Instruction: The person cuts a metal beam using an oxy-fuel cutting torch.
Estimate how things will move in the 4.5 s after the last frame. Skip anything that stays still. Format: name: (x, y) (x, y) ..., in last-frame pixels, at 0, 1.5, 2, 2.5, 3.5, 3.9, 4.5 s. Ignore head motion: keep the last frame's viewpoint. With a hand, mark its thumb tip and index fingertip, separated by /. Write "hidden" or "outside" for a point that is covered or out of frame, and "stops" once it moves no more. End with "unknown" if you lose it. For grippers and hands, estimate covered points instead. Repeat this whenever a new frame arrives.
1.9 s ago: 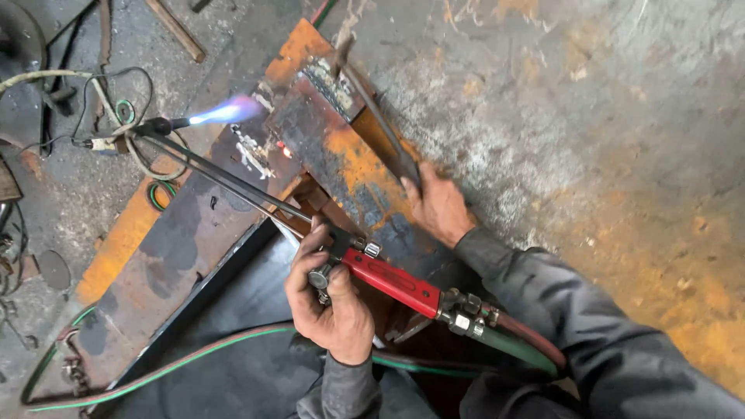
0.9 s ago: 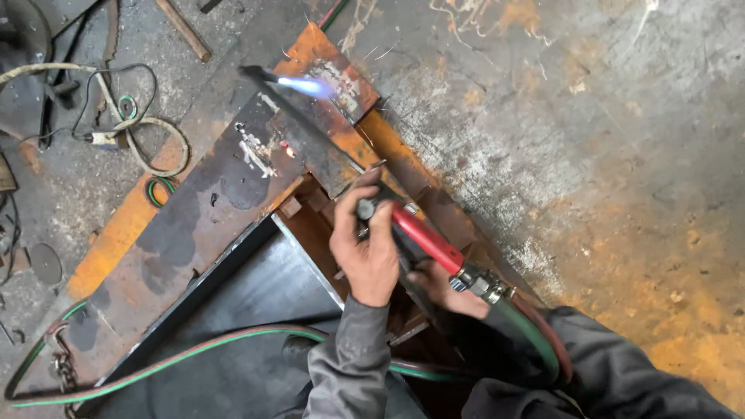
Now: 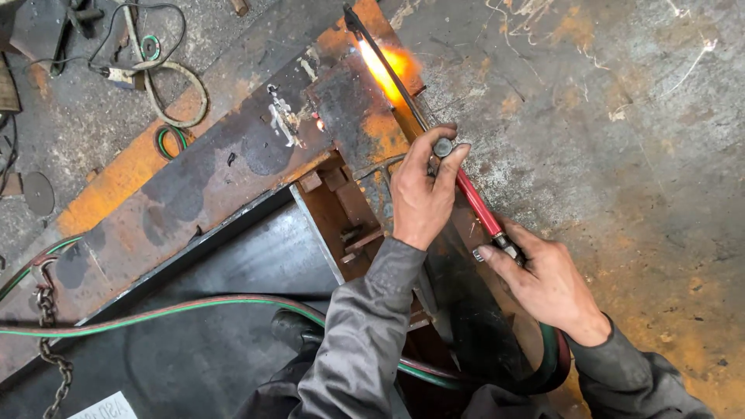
red-handled cutting torch: (459, 175) (449, 160) stops
left hand: (465, 150)/(449, 133) (442, 181)/(454, 176) (439, 184)/(459, 183) (468, 243)/(469, 245) (446, 215)/(454, 220) (439, 181)/(453, 183) (425, 176)/(416, 163)
right hand: (482, 251)/(496, 222) (481, 248)/(482, 220) (480, 250)/(481, 234) (481, 256)/(479, 217) stops

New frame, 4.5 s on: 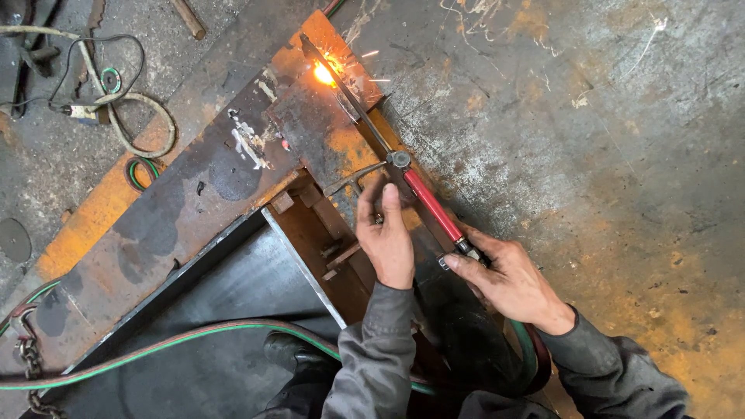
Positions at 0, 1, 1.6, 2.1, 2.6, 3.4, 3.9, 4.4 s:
red-handled cutting torch: (410, 175) (417, 183) (420, 183) (421, 182) (422, 183) stops
left hand: (390, 191)/(382, 177) (416, 162)/(398, 141) (418, 162)/(401, 141) (421, 162)/(402, 142) (423, 162)/(404, 142) stops

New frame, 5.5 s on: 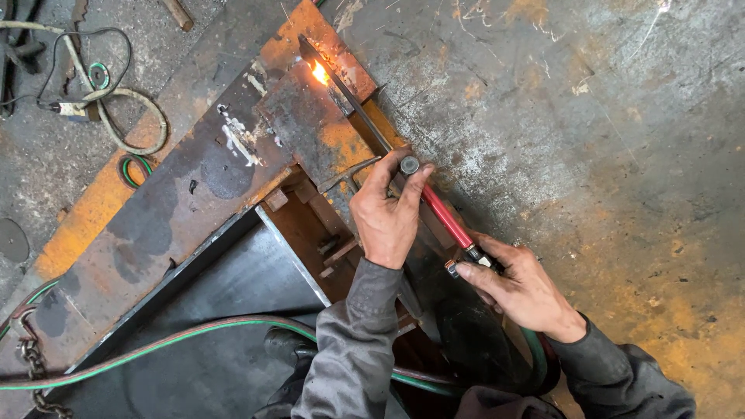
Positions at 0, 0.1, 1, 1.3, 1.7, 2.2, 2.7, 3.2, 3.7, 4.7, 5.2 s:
right hand: (461, 269)/(458, 231) (460, 270)/(459, 234) (461, 271)/(459, 235) (466, 272)/(464, 236) (471, 275)/(470, 242) (474, 275)/(469, 241) (473, 273)/(467, 239) (472, 275)/(465, 236) (471, 274)/(463, 239) (468, 273)/(462, 242) (471, 274)/(464, 236)

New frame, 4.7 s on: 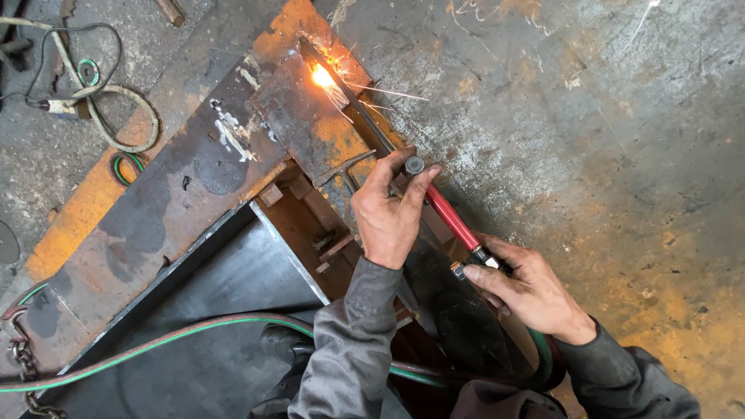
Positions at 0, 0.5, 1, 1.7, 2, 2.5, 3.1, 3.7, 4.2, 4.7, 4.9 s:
right hand: (468, 271)/(461, 239) (471, 272)/(464, 233) (468, 271)/(466, 236) (470, 273)/(467, 239) (469, 273)/(463, 237) (470, 276)/(463, 234) (474, 277)/(468, 240) (476, 276)/(468, 238) stops

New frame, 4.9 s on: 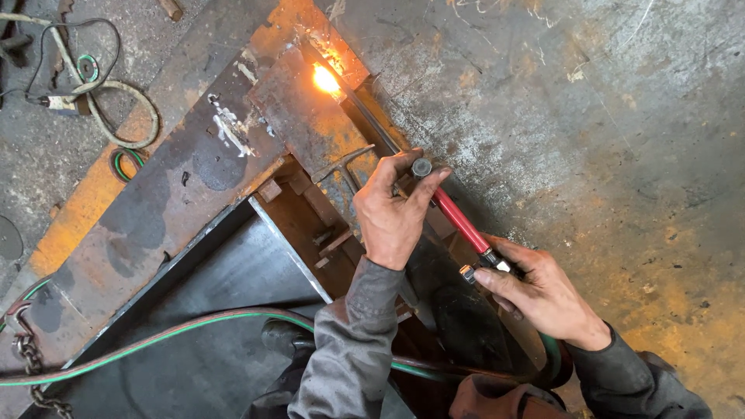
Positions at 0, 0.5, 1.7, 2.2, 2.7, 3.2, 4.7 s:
left hand: (441, 172)/(417, 156) (443, 176)/(420, 161) (448, 178)/(423, 160) (449, 178)/(425, 163) (450, 180)/(426, 163) (445, 177)/(424, 163) (453, 182)/(427, 165)

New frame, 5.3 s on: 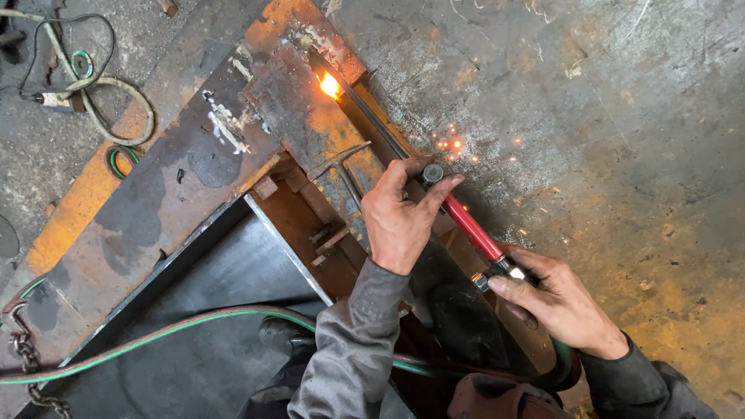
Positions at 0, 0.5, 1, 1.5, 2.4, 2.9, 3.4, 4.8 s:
red-handled cutting torch: (449, 200) (446, 197) (450, 199) (445, 197) (443, 196) (398, 169) (419, 181) (378, 227)
left hand: (455, 179)/(427, 163) (451, 176)/(424, 159) (456, 178)/(427, 160) (450, 174)/(425, 159) (447, 174)/(420, 159) (394, 155)/(374, 148) (414, 173)/(396, 146) (422, 283)/(427, 273)
right hand: (493, 282)/(483, 239) (489, 277)/(480, 238) (494, 280)/(486, 241) (488, 276)/(480, 236) (484, 277)/(476, 238) (437, 241)/(443, 197) (465, 257)/(463, 214) (459, 308)/(447, 251)

